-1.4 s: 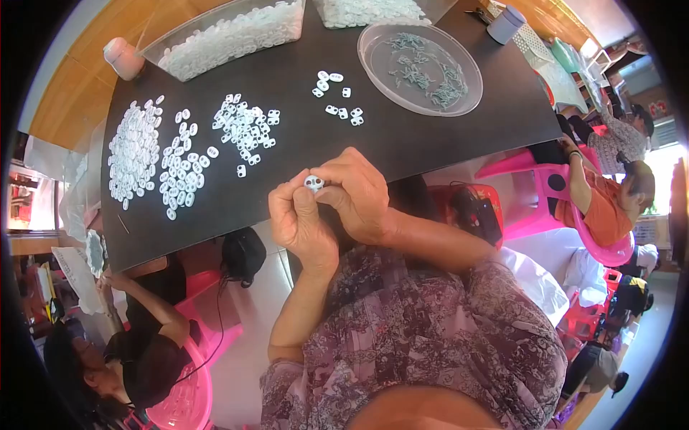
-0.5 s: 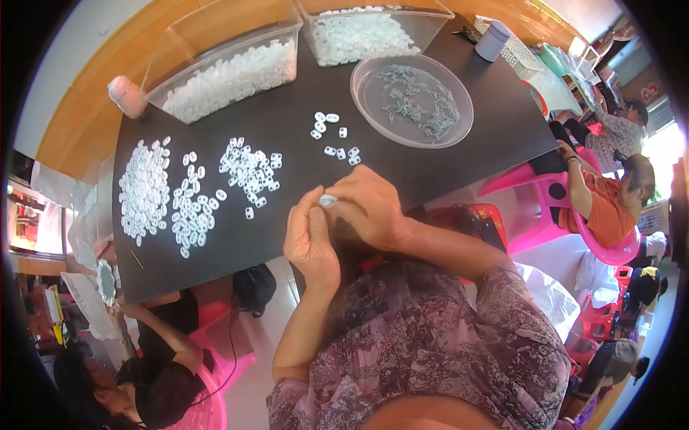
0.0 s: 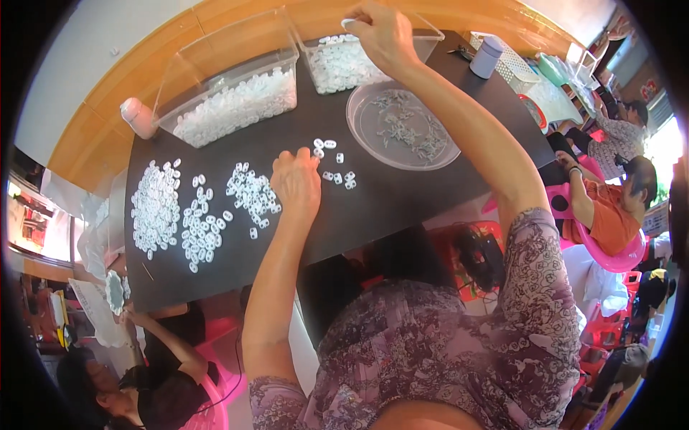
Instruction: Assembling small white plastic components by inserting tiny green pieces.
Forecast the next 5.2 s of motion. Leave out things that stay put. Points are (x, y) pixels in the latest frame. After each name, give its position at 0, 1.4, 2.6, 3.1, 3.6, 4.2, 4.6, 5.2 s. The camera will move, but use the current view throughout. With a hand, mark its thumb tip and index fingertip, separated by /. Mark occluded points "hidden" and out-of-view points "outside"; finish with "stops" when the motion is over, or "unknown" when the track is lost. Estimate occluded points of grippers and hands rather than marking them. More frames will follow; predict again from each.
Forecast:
left hand: (313, 161)/(305, 161) (317, 212)/(316, 205) (326, 224)/(326, 218) (325, 225)/(326, 219) (325, 225)/(325, 219) (319, 221)/(320, 216) (324, 229)/(327, 225) (327, 232)/(328, 229)
right hand: (348, 23)/(348, 16) (332, 219)/(326, 211) (398, 143)/(397, 141) (399, 142)/(398, 141) (389, 145)/(389, 145) (374, 174)/(373, 169) (338, 225)/(337, 216) (334, 230)/(334, 223)

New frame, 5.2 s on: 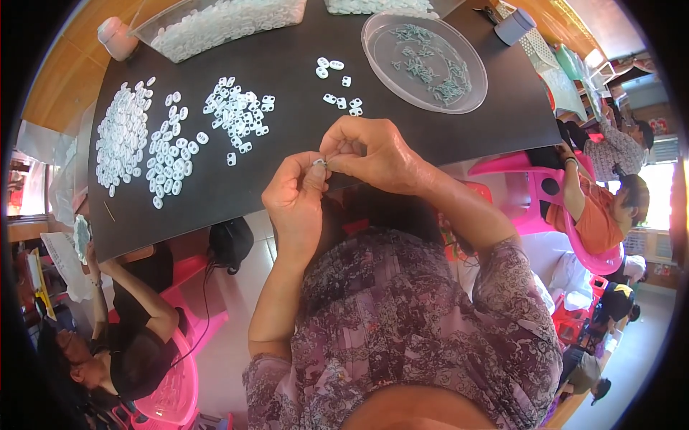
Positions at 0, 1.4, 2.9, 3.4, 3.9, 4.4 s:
white two-hole plastic plate: (319, 162) (306, 144) (295, 147) (287, 149) (294, 153) (303, 157)
white oval plastic cap: (322, 72) (322, 72) (312, 137) stops
tiny green pin: (325, 161) (314, 140) (302, 143) (292, 144) (301, 149) (310, 152)
left hand: (323, 163)/(324, 160) (306, 147)/(308, 137) (293, 147)/(297, 142) (282, 148)/(287, 144) (292, 151)/(294, 146) (304, 158)/(301, 146)
right hand: (332, 161)/(334, 153) (336, 86)/(336, 82) (316, 132)/(311, 128) (320, 140)/(317, 132) (326, 140)/(323, 132) (327, 137)/(322, 132)

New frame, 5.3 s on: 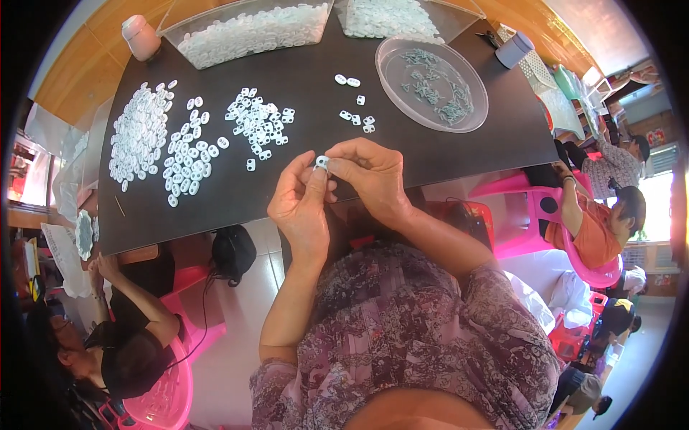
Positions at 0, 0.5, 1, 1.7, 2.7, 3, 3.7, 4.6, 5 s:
white two-hole plastic plate: (320, 167) (320, 169) (321, 172) (327, 175) (330, 179) (327, 176) (331, 182) (333, 186) (334, 187)
white oval plastic cap: (323, 161) (322, 164) (323, 168) (329, 170) (332, 175) (328, 173) (332, 178) (334, 183) (334, 185)
left hand: (321, 168)/(317, 157) (319, 170)/(315, 154) (318, 172)/(317, 158) (319, 174)/(319, 162) (321, 179)/(321, 168) (317, 176)/(321, 169) (318, 182)/(321, 173) (319, 191)/(324, 183) (324, 187)/(327, 183)
right hand: (333, 164)/(330, 157) (331, 172)/(329, 160) (332, 183)/(327, 163) (336, 181)/(333, 163) (335, 187)/(339, 166) (333, 184)/(335, 165) (334, 188)/(340, 167) (330, 191)/(339, 173) (334, 190)/(339, 175)

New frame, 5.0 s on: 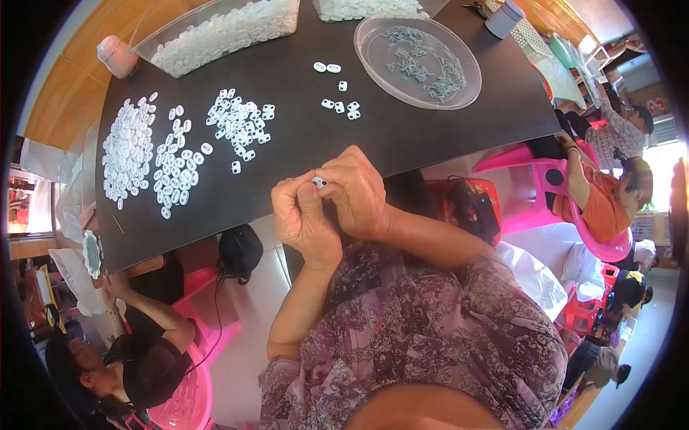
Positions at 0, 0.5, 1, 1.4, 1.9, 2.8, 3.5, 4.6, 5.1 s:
white two-hole plastic plate: (319, 183) (345, 119) hidden hidden hidden hidden hidden hidden hidden
white oval plastic cap: (319, 181) (345, 119) hidden hidden hidden hidden hidden hidden hidden
white two-hole plastic plate: (327, 103) (327, 103) (326, 111) (325, 117) (325, 129) (325, 153) (316, 148) (319, 166) (309, 167)
left hand: (308, 184)/(312, 179) (306, 130)/(304, 116) (324, 105)/(324, 100) (323, 123)/(322, 119) (312, 139)/(314, 131) (328, 155)/(325, 147) (318, 147)/(318, 146) (321, 169)/(321, 160) (309, 174)/(311, 160)
right hand: (320, 185)/(322, 170) (352, 121)/(352, 110) outside outside (378, 25)/(373, 19) (395, 71)/(398, 71) (371, 107)/(368, 102) (329, 164)/(327, 157) (321, 163)/(319, 155)

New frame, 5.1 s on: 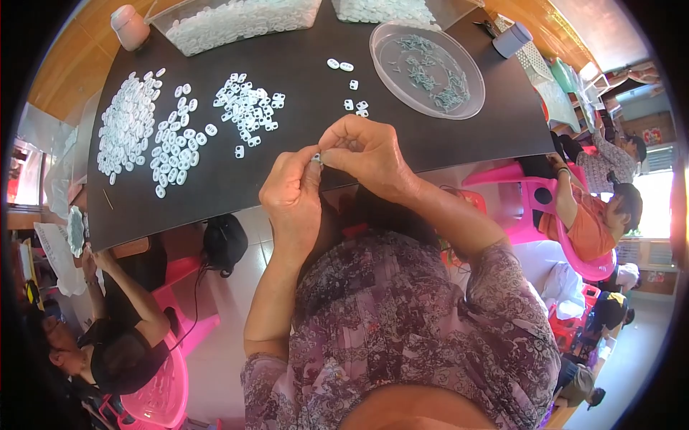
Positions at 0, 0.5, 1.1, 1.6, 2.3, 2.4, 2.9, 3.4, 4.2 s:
white two-hole plastic plate: (317, 158) (310, 155) (313, 146) (313, 144) (306, 142) (306, 142) (298, 146) (295, 155) (298, 157)
white oval plastic cap: (333, 63) (333, 63) (333, 63) (331, 65) (326, 139) (323, 142) (319, 149) (321, 157) (323, 162)
tiny green pin: (320, 159) (316, 157) (319, 145) (320, 140) (313, 137) (313, 138) (304, 146) (300, 154) (302, 156)
left hand: (314, 165)/(318, 151) (311, 158)/(312, 148) (314, 148)/(315, 141) (312, 147)/(313, 136) (305, 141)/(308, 134) (305, 141)/(309, 135) (296, 145)/(299, 139) (292, 156)/(297, 148) (294, 157)/(298, 150)
right hand: (328, 156)/(326, 148) (325, 156)/(322, 150) (330, 132)/(330, 133) (335, 65)/(338, 62) (332, 136)/(327, 127) (331, 141)/(327, 132) (331, 153)/(327, 144) (330, 164)/(325, 155) (330, 166)/(327, 158)

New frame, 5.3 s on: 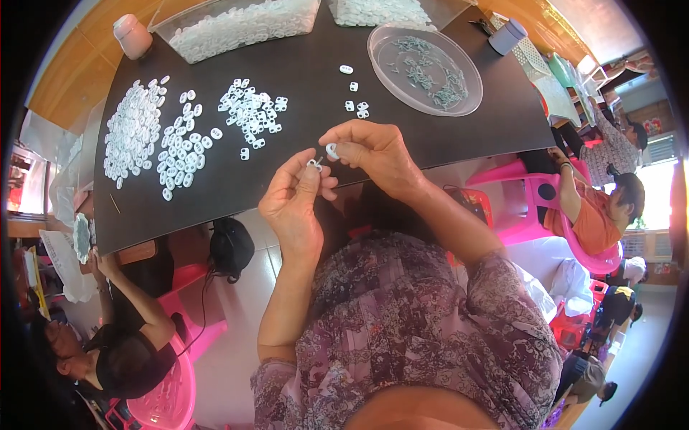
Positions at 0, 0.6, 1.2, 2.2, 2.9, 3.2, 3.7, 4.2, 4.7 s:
white two-hole plastic plate: (313, 164) (318, 166) (317, 166) (315, 167) (315, 164) (323, 163) (330, 163) stops
white oval plastic cap: (332, 150) (325, 150) (323, 150) (321, 156) (316, 159) (324, 158) (330, 155) stops
left hand: (311, 165)/(313, 155) (317, 165)/(318, 156) (316, 164)/(318, 157) (316, 167)/(312, 155) (308, 164)/(306, 150) (317, 163)/(316, 150) (324, 161)/(319, 144) (331, 164)/(324, 143) (329, 165)/(320, 148)
right hand: (336, 150)/(328, 143) (334, 149)/(326, 144) (331, 148)/(326, 145) (331, 154)/(322, 149) (330, 173)/(317, 152) (334, 171)/(324, 147) (339, 170)/(338, 151) (342, 170)/(338, 144) (339, 171)/(338, 146)

